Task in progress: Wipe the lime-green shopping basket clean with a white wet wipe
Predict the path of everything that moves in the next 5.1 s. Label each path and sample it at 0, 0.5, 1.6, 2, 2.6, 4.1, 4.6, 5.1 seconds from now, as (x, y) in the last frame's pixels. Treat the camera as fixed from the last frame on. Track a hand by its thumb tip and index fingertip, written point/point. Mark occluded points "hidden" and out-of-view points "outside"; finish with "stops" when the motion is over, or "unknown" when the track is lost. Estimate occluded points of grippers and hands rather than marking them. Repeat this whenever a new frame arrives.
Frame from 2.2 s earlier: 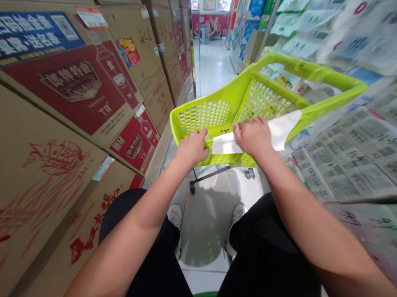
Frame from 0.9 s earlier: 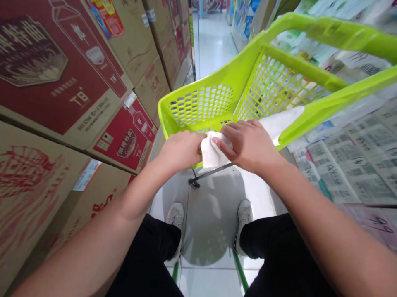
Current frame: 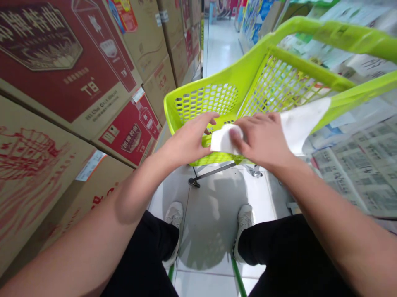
lime-green shopping cart: (245, 106) (246, 106) (248, 105) (245, 104) (246, 105) (241, 112) (239, 116) (237, 116)
white wet wipe: (273, 132) (259, 132) (276, 124) (263, 129) (287, 121) (291, 120) (284, 125) (275, 127)
left hand: (213, 145)/(221, 119) (213, 128)/(220, 126) (225, 130)/(215, 137) (226, 132)/(217, 139) (225, 134)/(215, 140) (230, 138)/(226, 125) (227, 131)/(219, 118) (227, 129)/(220, 120)
right hand: (230, 132)/(235, 132) (229, 140)/(223, 131) (241, 120)/(245, 131) (230, 127)/(233, 134) (258, 109)/(260, 124) (255, 114)/(255, 124) (243, 119)/(243, 125) (236, 125)/(236, 124)

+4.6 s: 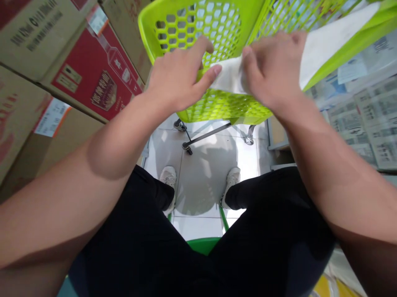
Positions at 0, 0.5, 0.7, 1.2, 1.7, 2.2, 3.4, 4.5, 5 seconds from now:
lime-green shopping cart: (239, 41) (236, 43) (234, 45) (242, 35) (237, 38) (236, 35) (242, 31) outside (226, 0)
white wet wipe: (295, 59) (283, 61) (273, 65) (292, 55) (310, 48) hidden (305, 52) (298, 32) hidden
left hand: (221, 66)/(212, 51) (222, 62)/(213, 55) (219, 64)/(211, 57) (219, 53)/(211, 65) (220, 65)/(213, 79) (226, 71)/(216, 77) (208, 98)/(207, 84) (223, 27)/(217, 16) unknown
right hand: (244, 50)/(242, 66) (234, 57)/(234, 64) (235, 53)/(235, 67) (262, 34)/(260, 61) (281, 28)/(274, 56) unknown

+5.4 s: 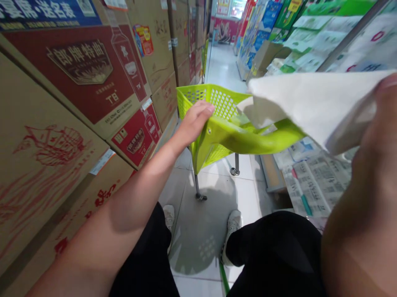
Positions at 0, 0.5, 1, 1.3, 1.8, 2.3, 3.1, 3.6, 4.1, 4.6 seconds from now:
lime-green shopping cart: (223, 124) (242, 142) (254, 126) (255, 124) (258, 126) (245, 118) (238, 115) (250, 113) (225, 121) (218, 118)
white wet wipe: (265, 124) (287, 117) (300, 112) (290, 103) (277, 119) (281, 116) (290, 137) (296, 120) (250, 128) (250, 133)
left hand: (214, 103)/(216, 115) (262, 109)/(244, 101) (251, 110)/(218, 123) (221, 101)/(204, 117) (268, 103)/(250, 74) (200, 80)/(205, 75) (237, 98)/(237, 81) (216, 95)/(210, 85) (241, 124)/(238, 116) (214, 109)/(208, 118)

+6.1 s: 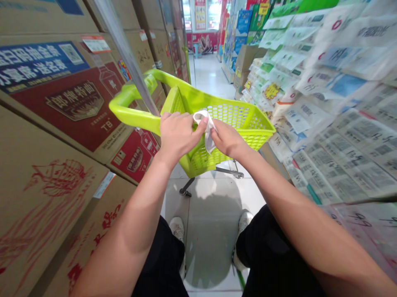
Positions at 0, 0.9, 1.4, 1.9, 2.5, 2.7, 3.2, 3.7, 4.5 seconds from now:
white wet wipe: (207, 130) (210, 124) (223, 129) (220, 143) (230, 143) (242, 141) (235, 143) (243, 141) (249, 139)
left hand: (201, 120)/(195, 131) (193, 112)/(197, 110) (194, 119)/(197, 124) (204, 136)/(196, 133) (209, 129)/(201, 129) (213, 131)/(203, 131) (217, 125)/(207, 117) (218, 121)/(206, 102) (222, 124)/(209, 124)
right hand: (208, 130)/(204, 129) (216, 135)/(218, 130) (255, 116)/(249, 129) (279, 99)/(260, 121) (210, 123)/(217, 136) (230, 127)/(233, 135) (211, 127)/(216, 136) (227, 126)/(227, 134) (235, 123)/(236, 130)

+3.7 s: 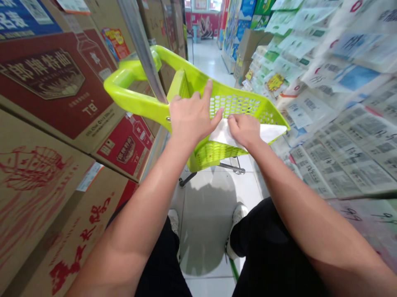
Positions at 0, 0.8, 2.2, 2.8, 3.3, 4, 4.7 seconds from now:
lime-green shopping cart: (206, 116) (203, 116) (200, 118) (201, 118) (202, 118) (201, 118) (197, 117)
white wet wipe: (245, 134) (251, 132) (254, 134) (237, 134) (234, 136) (246, 133) (225, 131)
left hand: (221, 109)/(208, 86) (225, 112)/(210, 112) (210, 111)/(205, 115) (208, 111)/(207, 114) (211, 110)/(207, 115) (218, 111)/(215, 110) (192, 99)/(194, 102)
right hand: (228, 116)/(228, 126) (237, 113)/(237, 121) (250, 117)/(252, 128) (227, 116)/(232, 128) (213, 117)/(213, 126) (234, 119)/(236, 129) (212, 121)/(216, 124)

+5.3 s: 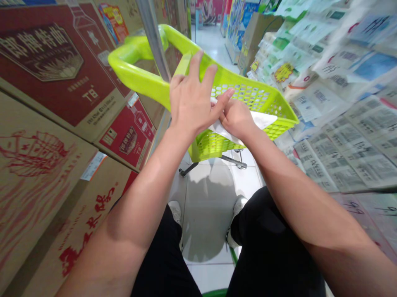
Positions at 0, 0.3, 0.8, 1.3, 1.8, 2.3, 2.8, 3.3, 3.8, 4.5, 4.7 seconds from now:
white wet wipe: (239, 124) (230, 124) (228, 124) (227, 124) (223, 123) (223, 122) (224, 120) (253, 124) (252, 124) (242, 125) (261, 124)
left hand: (233, 93)/(224, 68) (224, 78)/(220, 69) (224, 75)/(215, 83) (220, 88)/(212, 98) (213, 95)/(210, 99) (219, 96)/(217, 95) (217, 97)/(213, 94) (219, 97)/(219, 96) (221, 102)/(220, 101) (213, 106)/(217, 103) (217, 107)/(213, 105)
right hand: (211, 105)/(213, 109) (187, 99)/(184, 98) (199, 111)/(191, 102) (205, 112)/(198, 101) (234, 112)/(239, 120) (223, 102)/(215, 97) (225, 102)/(226, 115) (264, 114)/(262, 121) (259, 112)/(255, 120) (251, 111)/(250, 120) (276, 114)/(273, 120)

